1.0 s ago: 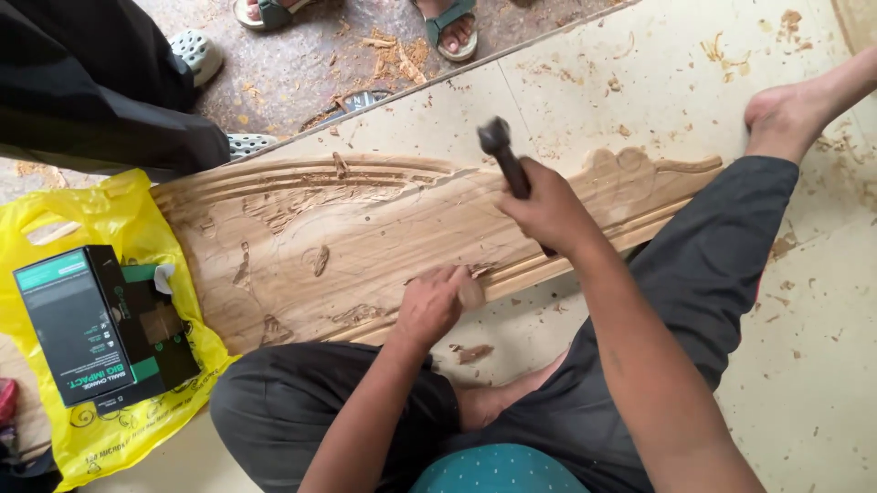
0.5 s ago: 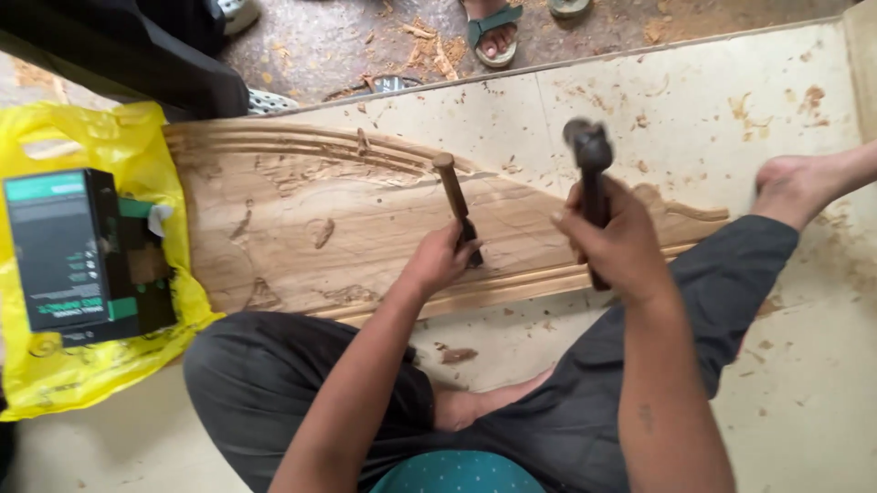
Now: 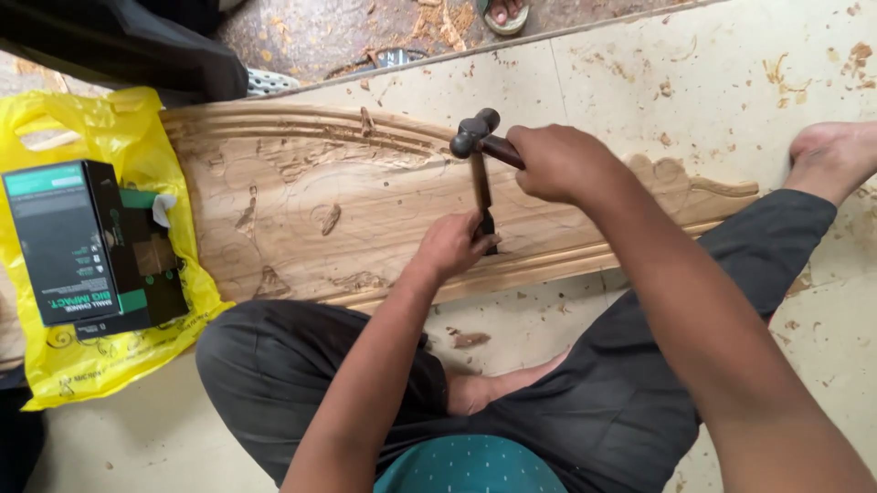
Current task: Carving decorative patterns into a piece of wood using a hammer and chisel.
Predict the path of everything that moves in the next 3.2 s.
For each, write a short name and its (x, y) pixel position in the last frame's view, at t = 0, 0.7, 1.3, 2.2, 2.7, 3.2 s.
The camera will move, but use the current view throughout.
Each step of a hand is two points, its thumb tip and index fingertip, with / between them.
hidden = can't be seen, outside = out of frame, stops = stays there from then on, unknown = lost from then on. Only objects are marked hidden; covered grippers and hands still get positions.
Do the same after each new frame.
ball-peen hammer with dark handle: (507, 152) (520, 146) (599, 243) stops
wooden-handled chisel: (482, 196) (487, 196) (500, 327) (346, 237) (361, 232) (350, 231)
thin wood shaving: hidden hidden hidden (482, 264) (476, 266) (491, 292)
left hand: (496, 233)/(479, 223) (496, 244)/(484, 224) (499, 305)/(502, 295) (392, 234)/(389, 231) (405, 233)/(400, 230) (397, 231)/(393, 228)
right hand: (522, 146)/(519, 126) (534, 175)/(537, 160) (583, 257)/(607, 241) (506, 273)/(511, 268) (489, 282)/(504, 283) (495, 307)/(501, 302)

